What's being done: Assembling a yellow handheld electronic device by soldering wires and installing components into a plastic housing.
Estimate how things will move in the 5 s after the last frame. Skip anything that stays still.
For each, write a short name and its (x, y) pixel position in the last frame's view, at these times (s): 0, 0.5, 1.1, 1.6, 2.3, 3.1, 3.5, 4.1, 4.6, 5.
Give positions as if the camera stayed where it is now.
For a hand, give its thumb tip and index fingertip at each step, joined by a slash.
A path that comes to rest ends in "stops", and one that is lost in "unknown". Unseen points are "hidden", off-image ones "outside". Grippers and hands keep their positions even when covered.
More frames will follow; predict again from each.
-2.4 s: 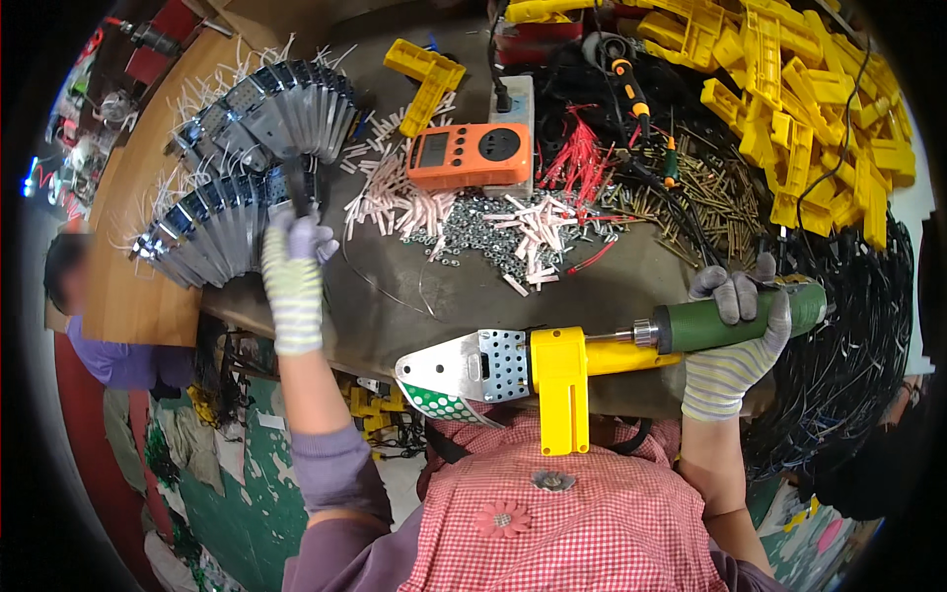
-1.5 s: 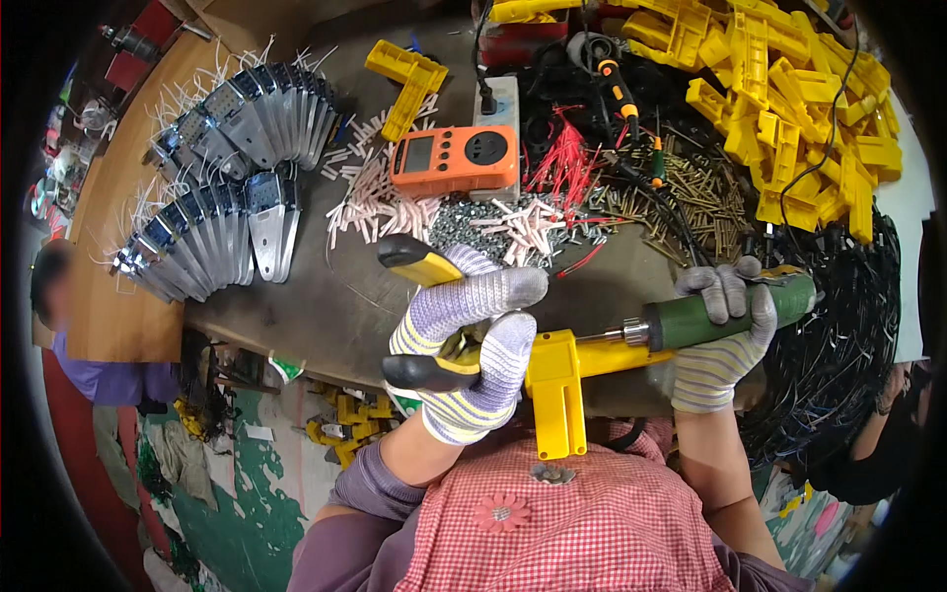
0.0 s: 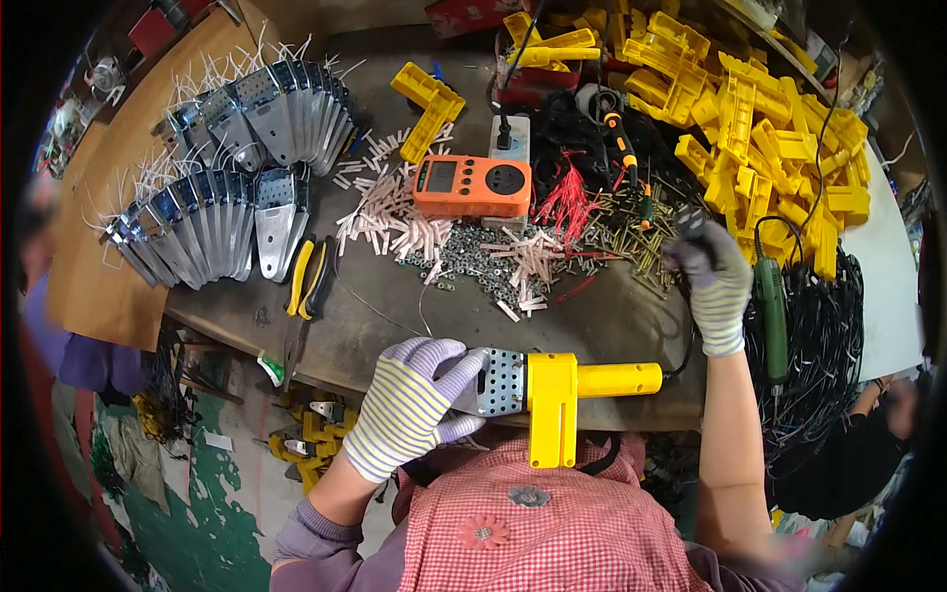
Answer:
assembled yellow tool with metal plate: (539, 385) (479, 310) (456, 305) (456, 305) (456, 305) (417, 359) hidden hidden hidden hidden
black power cord with plug: (684, 259) (515, 159) (506, 169) (506, 169) (506, 169) (522, 68) (245, 499) hidden hidden hidden
black spacer ring: hidden hidden hidden hidden hidden hidden hidden hidden (620, 175) (624, 350)
left hand: (477, 423)/(475, 356) (423, 338)/(415, 311) (374, 381)/(356, 366) (436, 428)/(435, 420) (426, 392)/(379, 355) (435, 406)/(371, 303) (284, 460)/(283, 448) (267, 448)/(264, 444) (261, 278)/(242, 264) (310, 253)/(272, 230)
right hand: (682, 242)/(687, 220) (523, 165)/(516, 151) (524, 175)/(496, 139) (445, 423)/(437, 404) (501, 278)/(507, 268) (505, 188)/(482, 108) (383, 537)/(304, 479) (581, 159)/(581, 156) (599, 199)/(614, 182) (614, 383)/(629, 357)

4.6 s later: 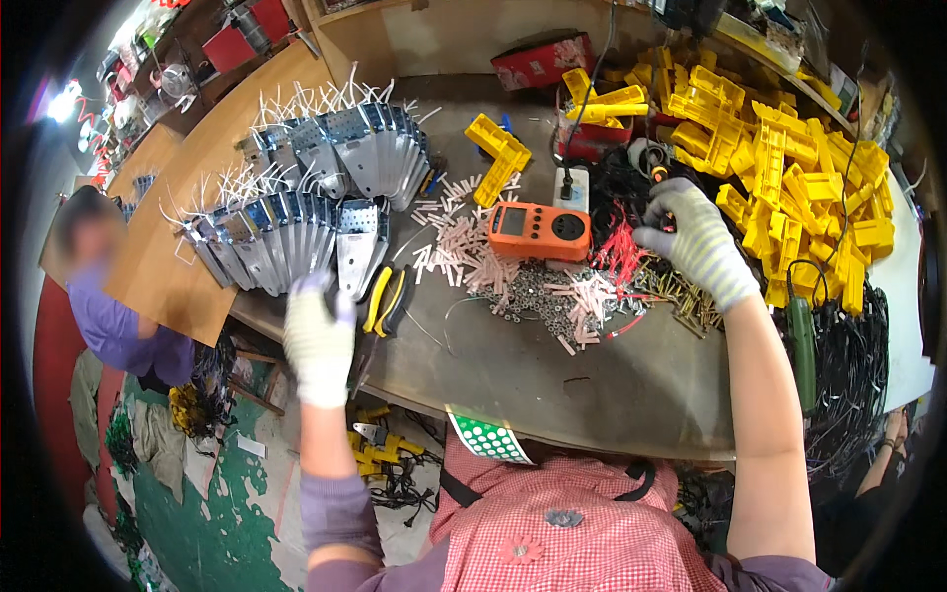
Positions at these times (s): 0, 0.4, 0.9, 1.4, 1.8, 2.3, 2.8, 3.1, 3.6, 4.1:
metal heating plate with wires: (358, 244) (358, 244) (554, 404) (548, 401) (572, 407) (557, 411) (558, 416) (558, 413) (580, 407) (580, 407)
black spacer ring: (661, 222) (663, 383) (660, 384) (662, 402) (634, 402) hidden hidden hidden hidden hidden
yellow plastic housing half: hidden hidden hidden hidden hidden hidden hidden (839, 187) (614, 302) (581, 319)
left hand: (332, 298)/(314, 283) (381, 280)/(346, 256) (590, 442)/(609, 383) (602, 425)/(613, 409) (575, 438)/(597, 370) (596, 448)/(611, 368) (590, 449)/(611, 379) (601, 446)/(613, 377) (600, 341)/(579, 289) (561, 358)/(539, 313)
right hand: (643, 243)/(656, 229) (652, 413)/(667, 389) (654, 414)/(671, 378) (638, 444)/(660, 376) (612, 435)/(630, 367) (690, 331)/(693, 324) (786, 145)/(784, 145) (828, 194)/(839, 168) (699, 313)/(705, 291) (675, 302)/(673, 289)

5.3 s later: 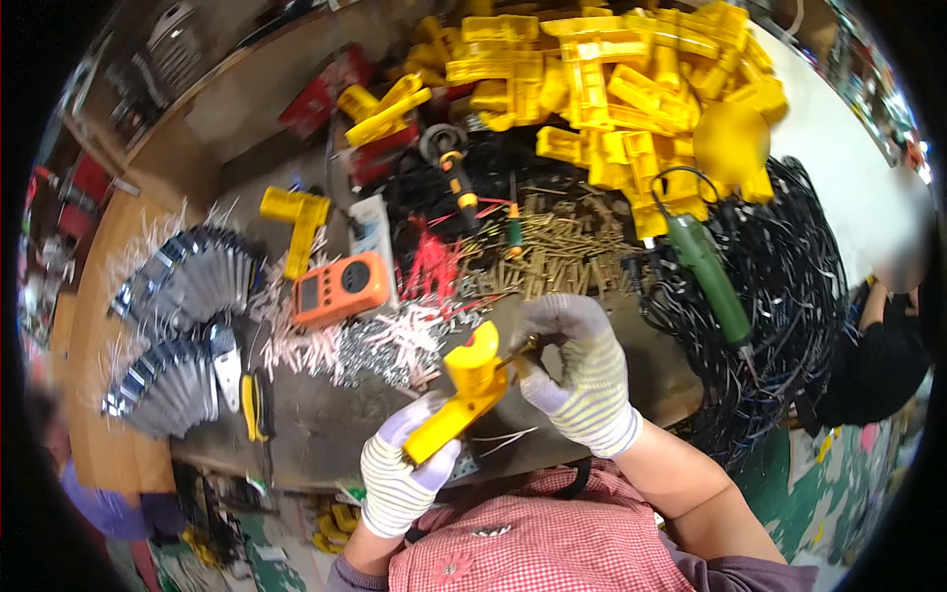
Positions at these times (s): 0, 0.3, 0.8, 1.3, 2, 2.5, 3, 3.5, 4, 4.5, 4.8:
green electric screwdriver: (710, 278) (710, 278) (710, 278) (710, 278) (710, 278) (710, 278) (710, 278) (708, 295) (635, 346) stops
metal heating plate with wires: (451, 462) (451, 462) (451, 462) (439, 460) (423, 458) (424, 455) (432, 444) (434, 446) (430, 444) (394, 450) (394, 450)
yellow plastic housing half: (466, 392) (462, 398) (462, 374) (482, 451) (501, 419) (495, 414) (488, 421) (493, 418) (483, 416) stops
brass screws: (518, 352) (518, 364) (472, 389) hidden hidden hidden hidden hidden hidden hidden hidden
left hand: (452, 443)/(428, 403) (448, 445)/(429, 404) (462, 440)/(431, 389) (457, 453)/(420, 356) (492, 473)/(464, 381) (490, 472)/(466, 381) (484, 475)/(464, 366) (487, 472)/(471, 365) (487, 473)/(475, 367) (352, 400)/(342, 392) (341, 395)/(338, 395)
right hand: (522, 369)/(525, 313) (508, 376)/(513, 330) (475, 393)/(479, 375) (551, 452)/(527, 434) (546, 437)/(529, 412) (525, 440)/(509, 402) (667, 325)/(668, 276) (744, 285)/(697, 247) (701, 297)/(654, 292) stops

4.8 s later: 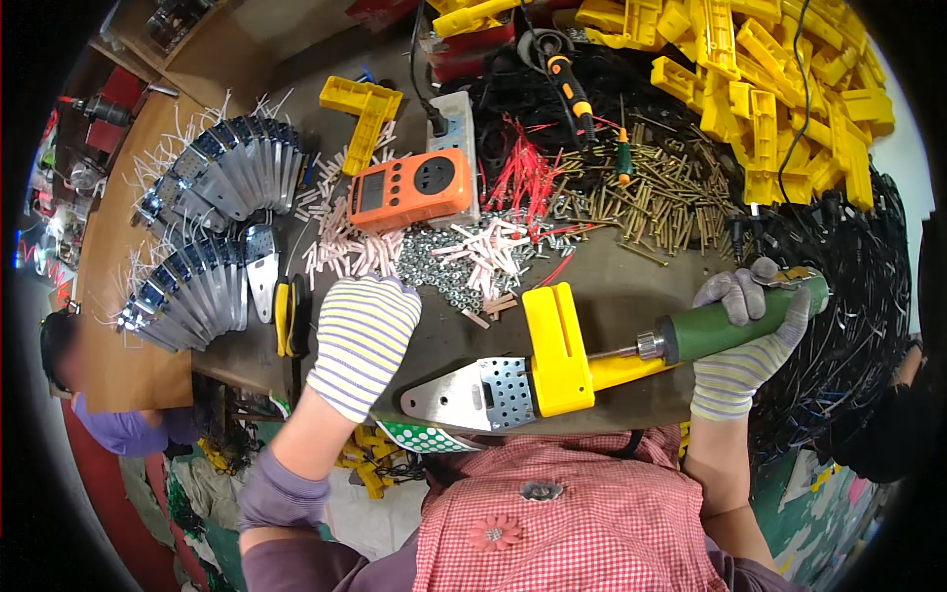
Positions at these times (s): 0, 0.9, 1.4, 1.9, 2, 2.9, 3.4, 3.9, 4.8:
green electric screwdriver: (740, 315) (736, 322) (739, 322) (740, 322) (741, 325) (760, 367) (744, 364) stops
left hand: (398, 307)/(393, 307) (521, 387)/(507, 377) (515, 384)/(514, 367) (512, 384)/(514, 371) (513, 385)/(513, 374) (395, 298)/(386, 296) (520, 415)/(508, 408) (529, 419)/(517, 408) (527, 420)/(518, 403)
right hand: (808, 290)/(771, 274) (805, 289)/(772, 281) (809, 293)/(775, 283) (811, 300)/(777, 285) (811, 305)/(778, 288) (825, 359)/(797, 333) (809, 347)/(780, 328) stops

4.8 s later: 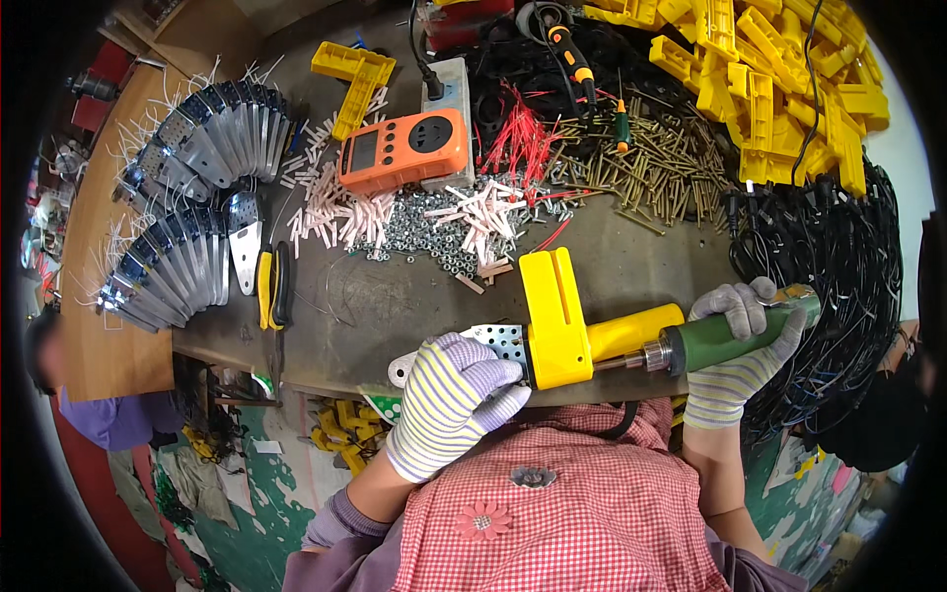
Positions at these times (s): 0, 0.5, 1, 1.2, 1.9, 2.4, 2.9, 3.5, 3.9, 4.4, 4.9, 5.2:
green electric screwdriver: (740, 330) (739, 329) (727, 334) (766, 303) (799, 228) stops
metal heating plate with wires: (466, 357) (466, 357) (493, 349) (495, 344) (481, 361) (445, 371) (429, 363) stops
yellow plastic housing half: (568, 329) (568, 329) (573, 328) (573, 328) (576, 330) (549, 371) (534, 379) stops
black power cord with stripped leads: hidden hidden hidden hidden hidden (721, 262) (714, 283) (710, 247) (680, 240) (686, 244) (680, 253) (681, 257)
small white insulating sleeve: hidden hidden hidden hidden hidden hidden hidden (459, 340) (458, 318) (523, 315) (528, 318) hidden
left hand: (523, 392)/(514, 373) (525, 385)/(520, 372) (508, 381)/(504, 381) (501, 380)/(502, 378) (472, 385)/(465, 311) (457, 392)/(463, 364) (473, 279)/(467, 271) (444, 343)/(441, 333) (471, 326)/(466, 310) (521, 324)/(512, 308) (518, 325)/(508, 307) (536, 345)/(533, 322)
right hand: (804, 311)/(775, 295) (807, 315)/(778, 301) (790, 325)/(753, 298) (839, 290)/(796, 243) (907, 328)/(926, 271) (736, 209)/(722, 177) (631, 391)/(638, 371) (669, 307)/(661, 264) (571, 309)/(554, 292) (592, 312)/(600, 297) (574, 338)/(584, 330) (570, 339)/(576, 321)

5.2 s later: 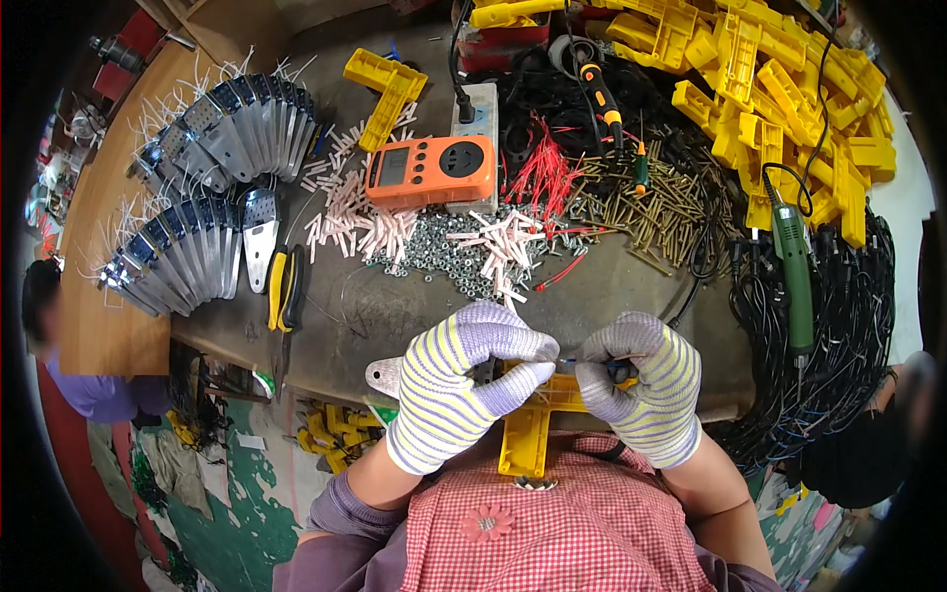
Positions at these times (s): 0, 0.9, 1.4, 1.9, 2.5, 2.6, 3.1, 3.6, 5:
black power cord with stripped leads: (687, 300) (678, 298) (689, 301) (704, 310) (694, 314) (692, 311) (690, 311) (695, 313) (702, 307)
left hand: (545, 372)/(545, 351) (553, 382)/(557, 364) (567, 394)/(570, 366) (508, 311)/(516, 299) (533, 378)/(560, 352) (542, 380)/(563, 352) (554, 386)/(552, 368) (562, 389)/(568, 367) (528, 348)/(513, 335)
right hand: (577, 369)/(585, 353) (577, 379)/(589, 357) (599, 370)/(608, 341) (605, 379)/(604, 363) (578, 376)/(590, 368) (584, 377)/(594, 369) (581, 394)/(593, 377) (584, 394)/(596, 380) (596, 363)/(598, 348)

